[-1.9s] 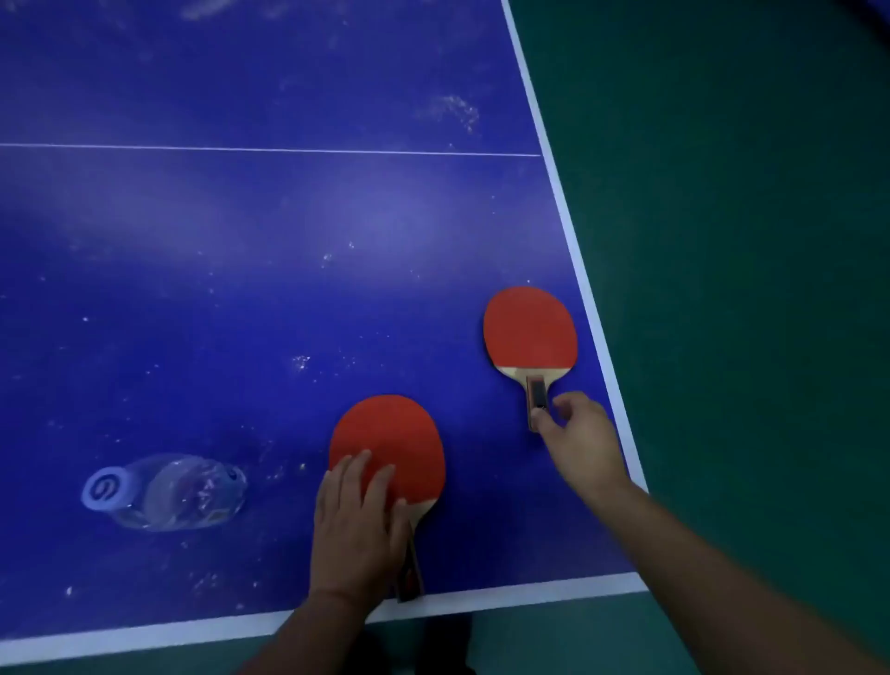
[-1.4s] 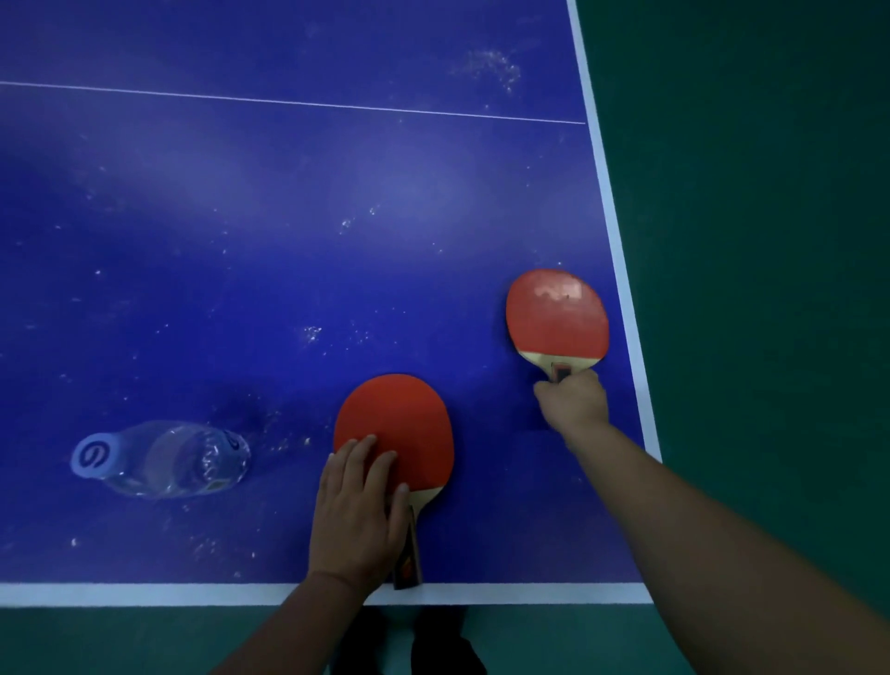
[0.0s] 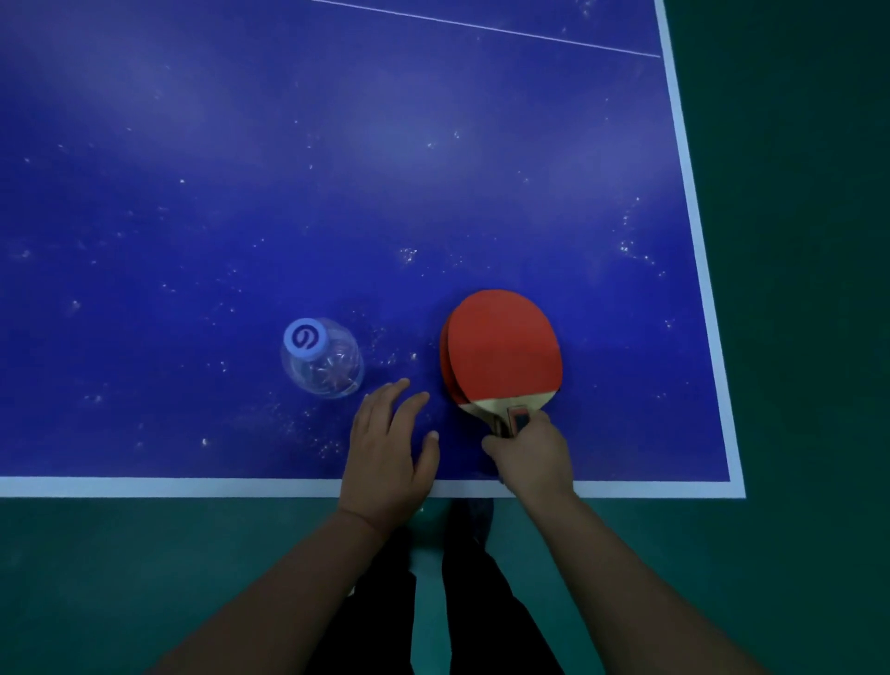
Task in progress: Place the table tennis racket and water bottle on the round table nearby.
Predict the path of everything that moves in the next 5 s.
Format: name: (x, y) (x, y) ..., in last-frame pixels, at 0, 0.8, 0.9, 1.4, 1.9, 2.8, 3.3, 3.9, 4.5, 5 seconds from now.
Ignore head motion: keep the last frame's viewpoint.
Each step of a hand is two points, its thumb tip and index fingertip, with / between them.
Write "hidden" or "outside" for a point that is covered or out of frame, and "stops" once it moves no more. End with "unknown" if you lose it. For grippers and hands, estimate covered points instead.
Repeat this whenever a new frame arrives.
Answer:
red table tennis racket: (505, 355) (496, 365) (498, 368) (546, 387) (690, 442) outside outside outside outside outside
red table tennis racket: (451, 365) (435, 370) (437, 372) (476, 380) (600, 416) outside outside outside outside outside
clear plastic water bottle: (321, 358) (325, 357) (329, 354) (380, 350) (531, 395) outside outside outside outside outside
left hand: (430, 434)/(422, 401) (379, 386)/(300, 330) (378, 382)/(307, 325) (418, 392)/(364, 332) (563, 438)/(516, 365) outside outside outside outside outside
right hand: (486, 439)/(512, 432) (479, 464)/(495, 466) (479, 467)/(496, 467) (509, 483)/(531, 484) (624, 522)/(645, 534) outside outside outside outside outside

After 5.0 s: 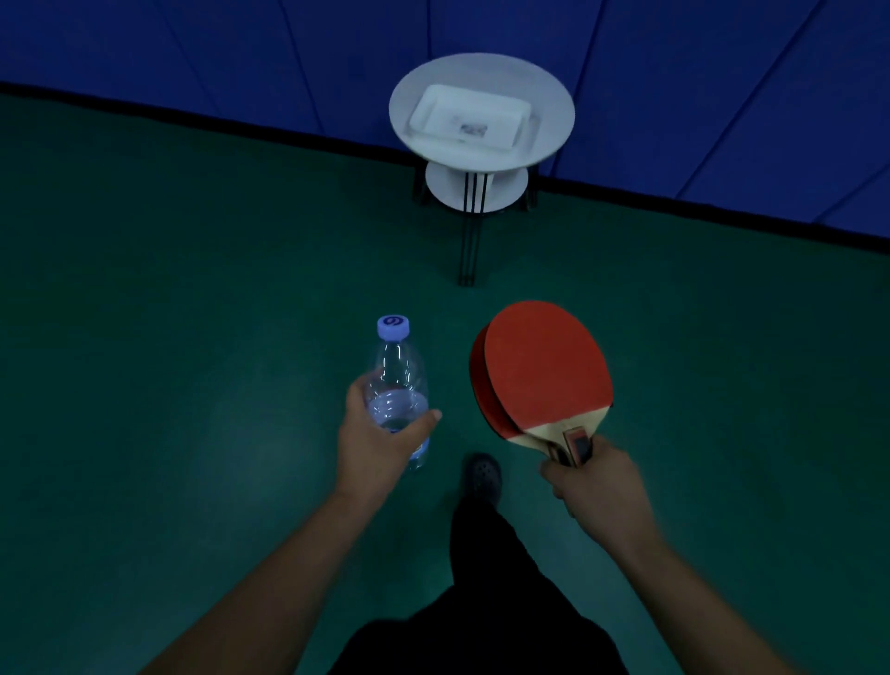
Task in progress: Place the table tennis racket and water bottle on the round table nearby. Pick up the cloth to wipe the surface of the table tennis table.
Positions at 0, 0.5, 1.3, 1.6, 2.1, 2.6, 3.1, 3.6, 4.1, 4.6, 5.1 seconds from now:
red table tennis racket: (549, 372) (517, 168) (522, 50) (522, 48) (503, 55) (499, 62) stops
red table tennis racket: (483, 385) (468, 178) (490, 54) (494, 51) (482, 60) (477, 67) stops
clear plastic water bottle: (398, 391) (409, 209) (449, 71) (460, 62) (458, 68) (456, 65) (458, 69) stops
left hand: (436, 415)/(389, 377) (444, 179)/(407, 162) (474, 25)/(452, 22) (483, 31)/(464, 14) (475, 45)/(458, 26) (473, 40)/(459, 21) (475, 42)/(461, 25) (477, 41)/(464, 20) (470, 53)/(446, 48) (500, 60)/(492, 59) (571, 148)/(587, 145)
right hand: (545, 465)/(564, 467) (518, 221)/(532, 220) (521, 76)/(531, 76) (524, 70)/(532, 67) (506, 77)/(513, 68) (502, 81)/(509, 77) (500, 83)/(509, 83) (499, 83)/(511, 83) (502, 72)/(520, 72) (537, 62)/(551, 80) (581, 173)/(598, 205)

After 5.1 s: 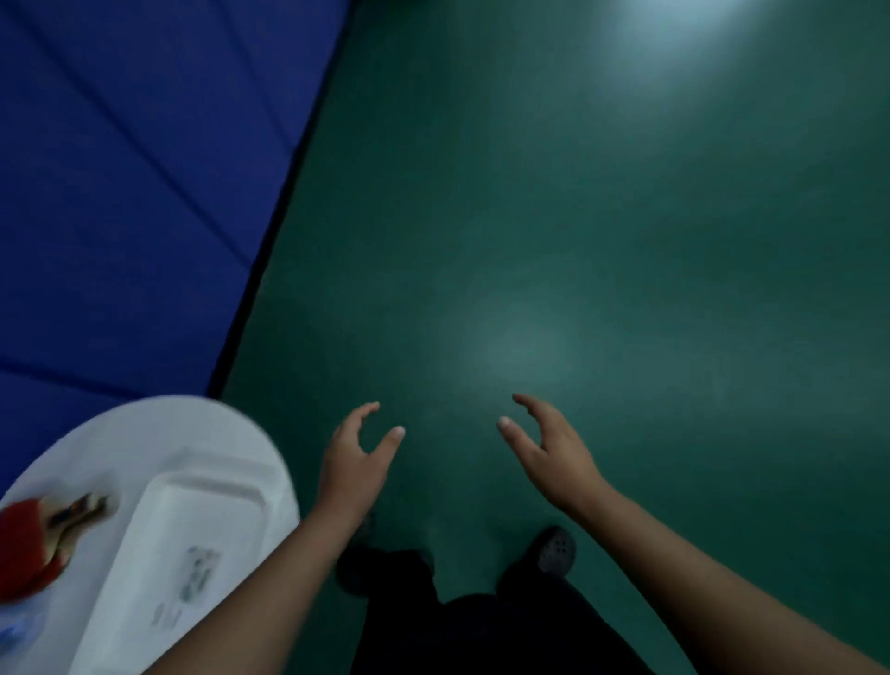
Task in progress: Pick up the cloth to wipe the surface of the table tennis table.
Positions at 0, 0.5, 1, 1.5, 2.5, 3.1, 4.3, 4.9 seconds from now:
left hand: (399, 429)/(381, 404) outside outside outside outside outside outside outside
right hand: (501, 420)/(514, 391) outside outside outside outside outside outside outside

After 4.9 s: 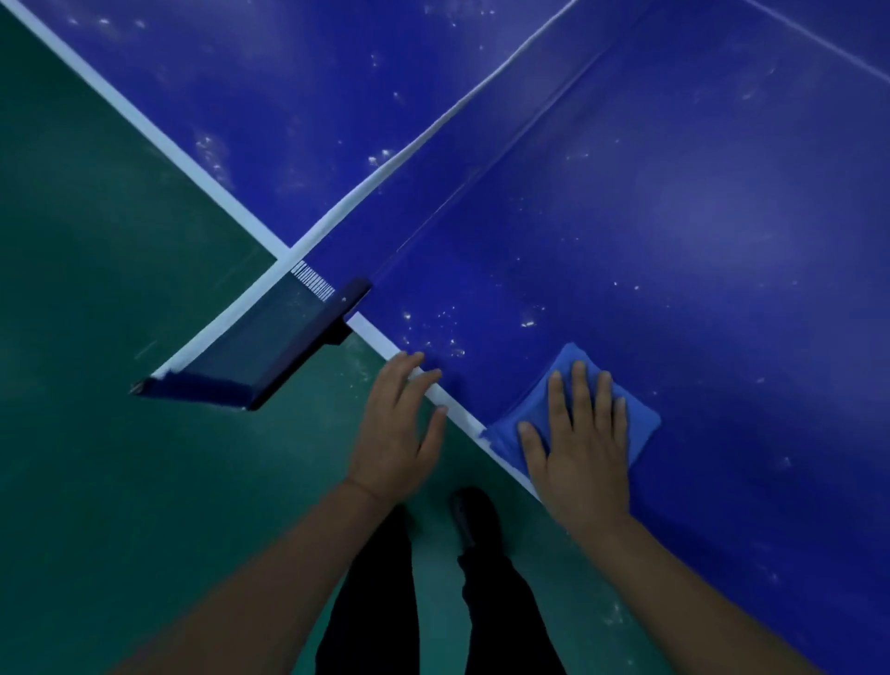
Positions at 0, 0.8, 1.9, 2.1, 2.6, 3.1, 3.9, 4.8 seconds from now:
folded blue cloth: (573, 420) (578, 294) (478, 295) (425, 355) (530, 372) (613, 447) (652, 398) (666, 283)
left hand: (438, 402)/(435, 375) (365, 375)/(343, 322) (345, 379)/(320, 336) (346, 378)/(323, 334) (345, 380)/(333, 338) (439, 366)/(448, 338) (468, 359)/(473, 308) (464, 361)/(460, 313)
right hand: (530, 417)/(562, 374) (535, 291)/(563, 251) (434, 312)/(438, 265) (395, 387)/(377, 338) (485, 377)/(497, 332) (557, 423)/(603, 392) (598, 381)/(627, 345) (621, 265)/(646, 232)

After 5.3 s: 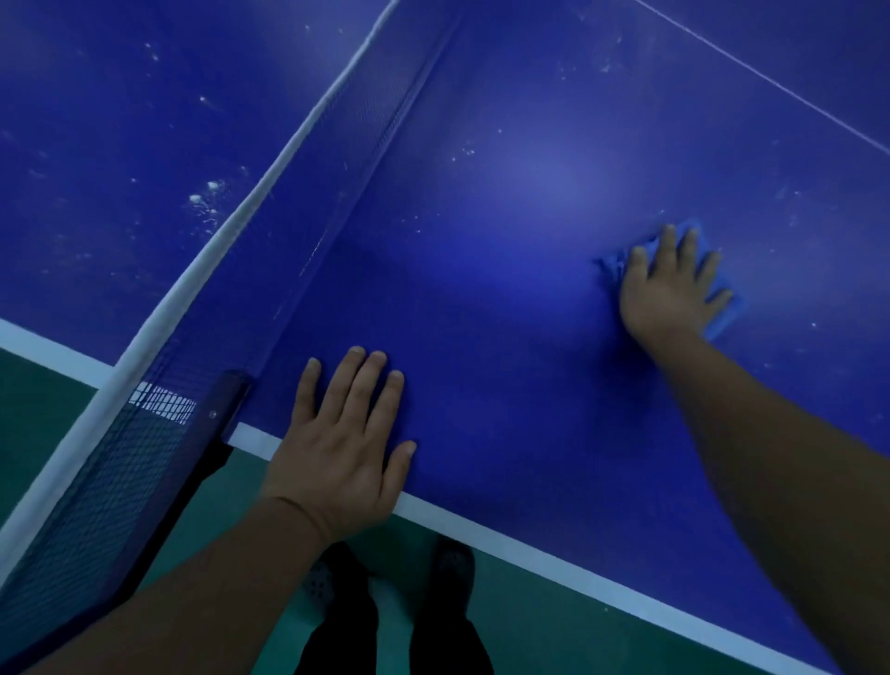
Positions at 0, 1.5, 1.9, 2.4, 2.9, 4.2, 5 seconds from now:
folded blue cloth: (674, 283) (517, 143) (483, 172) (560, 152) (571, 137) (596, 117) (671, 191)
left hand: (404, 438)/(380, 377) (387, 431)/(335, 392) (417, 314)/(393, 278) (429, 291)/(416, 244) (422, 299)/(415, 256) (429, 294)/(417, 258) (431, 295)/(413, 258)
right hand: (641, 252)/(677, 231) (470, 151)/(476, 107) (441, 193)/(428, 147) (519, 161)/(518, 122) (530, 130)/(539, 93) (562, 100)/(579, 70) (626, 193)/(633, 158)

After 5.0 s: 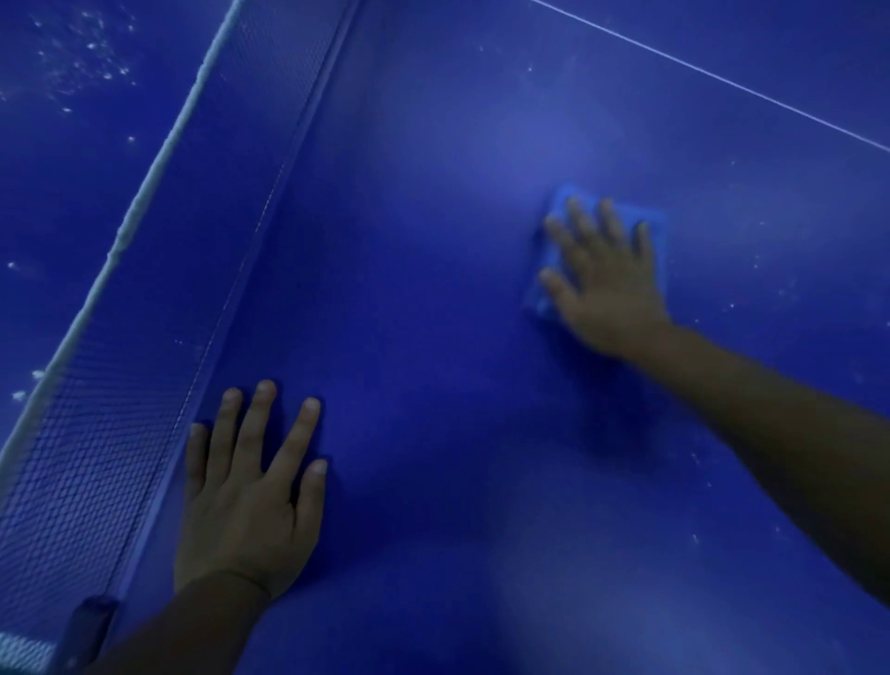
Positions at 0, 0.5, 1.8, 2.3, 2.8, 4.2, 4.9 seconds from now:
folded blue cloth: (602, 260) (626, 244) (612, 605) (609, 648) outside (528, 289) (459, 117)
left hand: (319, 457)/(302, 400) (313, 462)/(300, 397) (327, 479)/(306, 399) (345, 548)/(348, 462) (344, 541)/(355, 467) (345, 351)/(336, 289) (375, 234)/(358, 186)
right hand: (550, 269)/(557, 219) (575, 244)/(592, 197) (545, 598)/(563, 526) (546, 632)/(571, 564) (621, 651)/(656, 592) (465, 275)/(490, 225) (413, 126)/(404, 80)

